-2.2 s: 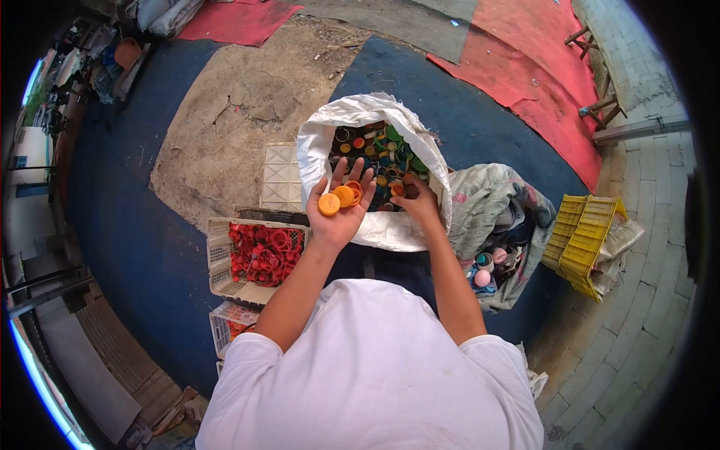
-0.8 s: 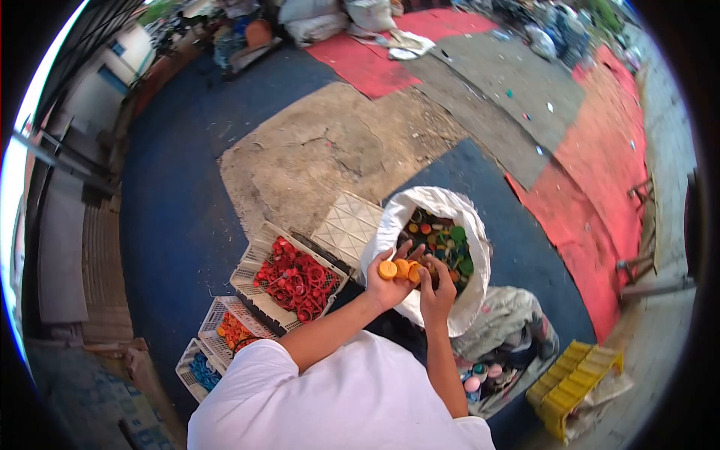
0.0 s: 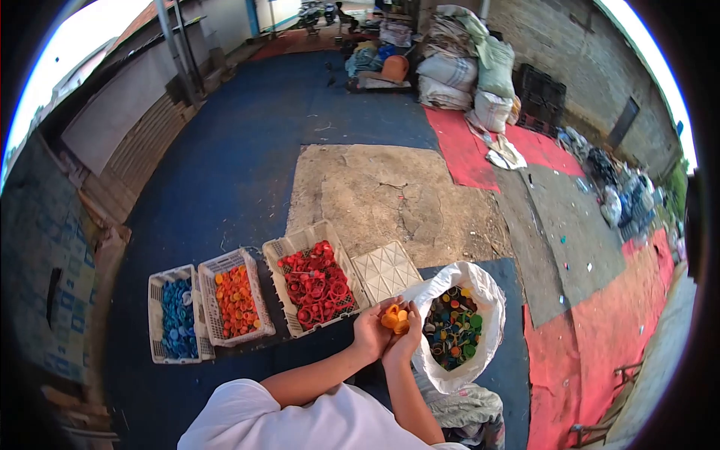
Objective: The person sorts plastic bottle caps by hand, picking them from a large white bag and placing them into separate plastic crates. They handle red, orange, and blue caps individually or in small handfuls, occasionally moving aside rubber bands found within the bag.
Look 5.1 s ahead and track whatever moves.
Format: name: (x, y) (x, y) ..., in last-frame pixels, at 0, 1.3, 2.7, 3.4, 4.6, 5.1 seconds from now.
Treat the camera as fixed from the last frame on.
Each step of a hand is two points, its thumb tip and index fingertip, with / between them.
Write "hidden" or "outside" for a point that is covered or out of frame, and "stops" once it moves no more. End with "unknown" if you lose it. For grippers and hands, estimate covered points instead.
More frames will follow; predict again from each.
handful of orange bottle caps: (394, 318) (188, 353) hidden hidden hidden hidden
left hand: (378, 305)/(397, 300) (174, 350)/(179, 340) (186, 309)/(197, 307) (272, 327)/(287, 329) (411, 293)/(429, 302) (429, 294)/(445, 307)
right hand: (413, 315)/(410, 302) (191, 342)/(193, 335) (125, 372)/(132, 365) (345, 427)/(336, 400) (448, 363)/(448, 360) (455, 348)/(461, 348)

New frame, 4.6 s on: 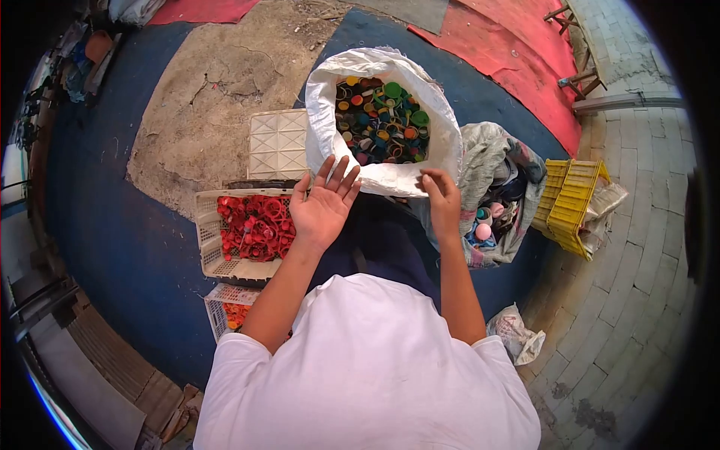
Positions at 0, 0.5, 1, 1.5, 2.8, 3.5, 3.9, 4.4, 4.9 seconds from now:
handful of orange and red-orange bottle caps: hidden hidden hidden hidden (359, 176) (359, 161) (341, 197) (339, 190) (351, 187)
left hand: (307, 176)/(334, 157) (322, 163)/(355, 142) (332, 161)/(360, 142) (339, 160)/(365, 141) (337, 168)/(353, 153) (340, 146)/(347, 129) (316, 185)/(322, 166) (316, 178)/(325, 158) (331, 173)/(342, 155)
right hand: (426, 177)/(421, 172) (408, 136)/(412, 129) (408, 137)/(412, 131) (411, 139)/(414, 133) (368, 115)/(372, 113) (399, 135)/(397, 126) (376, 107)/(373, 100) (362, 99)/(359, 97) (357, 100)/(352, 96)

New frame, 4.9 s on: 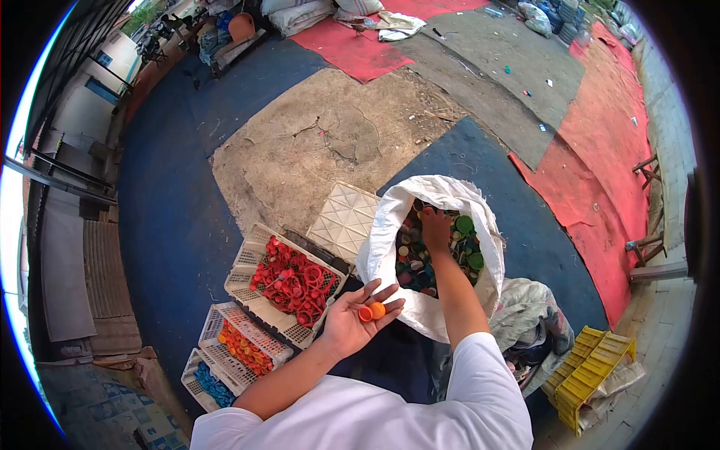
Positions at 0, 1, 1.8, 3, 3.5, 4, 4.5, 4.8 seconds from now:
handful of orange and red-orange bottle caps: (371, 312) (378, 317) (389, 310) (365, 305) (369, 305) (385, 305) (429, 292) (410, 299)
left hand: (361, 291)/(378, 281) (370, 295)/(387, 286) (378, 288)/(395, 279) (348, 285)/(367, 275) (355, 285)/(375, 277) (372, 284)/(393, 274) (415, 270)/(430, 262) (395, 274)/(408, 264)
right hand: (428, 222)/(425, 215) (437, 270)/(439, 261) (448, 259)/(452, 249) (431, 233)/(437, 224) (440, 227)/(438, 220) (446, 249)/(449, 242) (426, 317)/(431, 308) (455, 300)/(455, 291)

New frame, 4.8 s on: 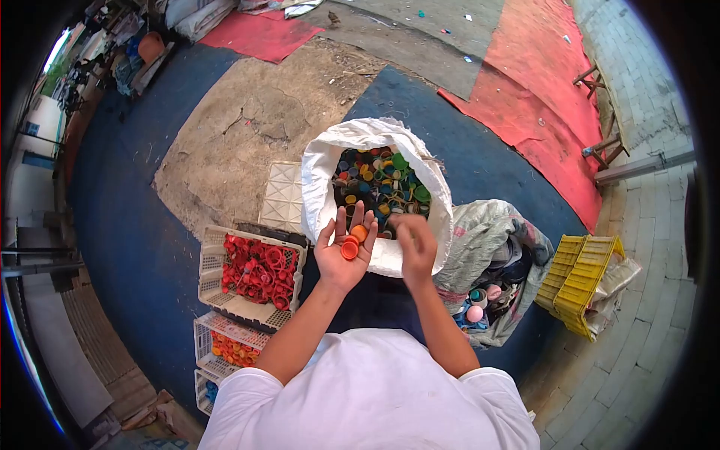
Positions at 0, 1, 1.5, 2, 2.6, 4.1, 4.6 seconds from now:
handful of orange and red-orange bottle caps: (353, 242) (307, 267) (324, 251) (337, 255) (320, 256) (332, 277) (337, 267)
left hand: (331, 221)/(340, 207) (281, 254)/(291, 236) (296, 231)/(313, 207) (321, 230)/(337, 214) (305, 235)/(317, 222) (319, 255)/(332, 245) (323, 247)/(337, 234)
right hand: (397, 229)/(395, 220) (343, 174)/(346, 170) (365, 181)/(367, 181) (344, 240)/(339, 223) (412, 178)/(415, 167) (411, 174)/(423, 172) (406, 191)/(405, 183)

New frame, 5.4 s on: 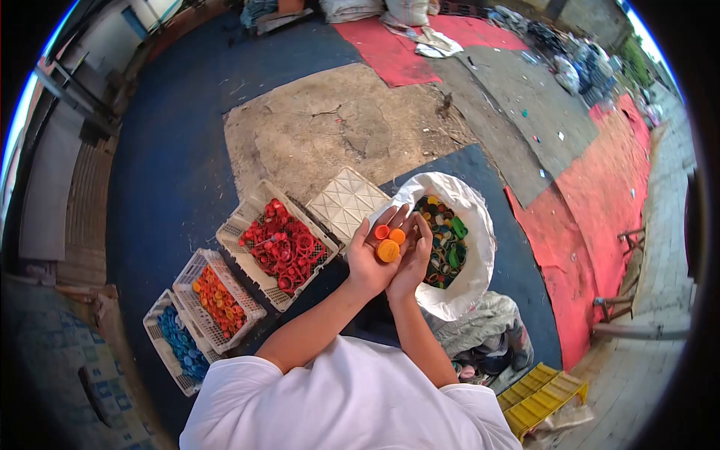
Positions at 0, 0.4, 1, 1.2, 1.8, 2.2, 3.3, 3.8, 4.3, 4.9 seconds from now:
handful of orange and red-orange bottle caps: (389, 243) (331, 262) (229, 376) (226, 401) (206, 359) (176, 322) hidden hidden hidden hidden
left hand: (367, 220)/(393, 208) (302, 248)/(320, 226) (212, 370)/(212, 359) (212, 394)/(209, 386) (198, 357)/(194, 349) (168, 323)/(167, 316) (163, 331)/(167, 323) (161, 344)/(162, 339) (174, 349)/(176, 345) (234, 352)/(236, 352)
right hand: (421, 240)/(418, 218) (350, 237)/(339, 225) (222, 367)/(214, 352) (213, 387)/(211, 380) (199, 341)/(197, 340) (173, 311)/(172, 307) (174, 319)/(180, 316) (189, 336)/(191, 335) (204, 353)/(205, 355) (296, 389)/(295, 383)

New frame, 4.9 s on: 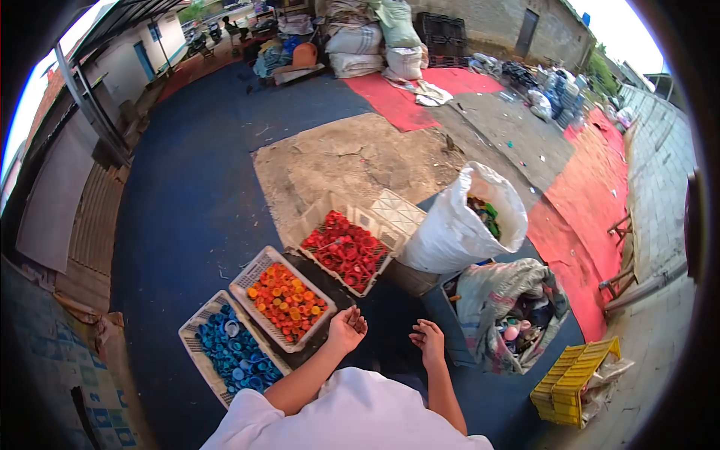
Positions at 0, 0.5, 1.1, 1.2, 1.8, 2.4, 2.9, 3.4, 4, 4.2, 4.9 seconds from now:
pair of red-orange bottle caps: hidden hidden hidden hidden hidden hidden hidden hidden hidden (478, 227) (479, 191)
left hand: (349, 309)/(353, 308) (416, 285)/(419, 283) (471, 218)/(469, 225) (474, 213)/(470, 220) (474, 210)/(473, 213) (473, 212)/(472, 216) (473, 213)/(470, 219) (469, 212)/(467, 216) (467, 210)/(466, 215) (462, 201)/(460, 201) (476, 182)/(483, 185)
right hand: (423, 324)/(419, 321) (504, 333)/(500, 331) (495, 256)/(504, 243) (494, 247)/(503, 232) (495, 243)/(495, 238) (489, 242)/(492, 241) (488, 243)/(491, 242) (474, 237)/(473, 235) (471, 239)/(470, 238) (479, 226)/(479, 225) (501, 193)/(502, 187)

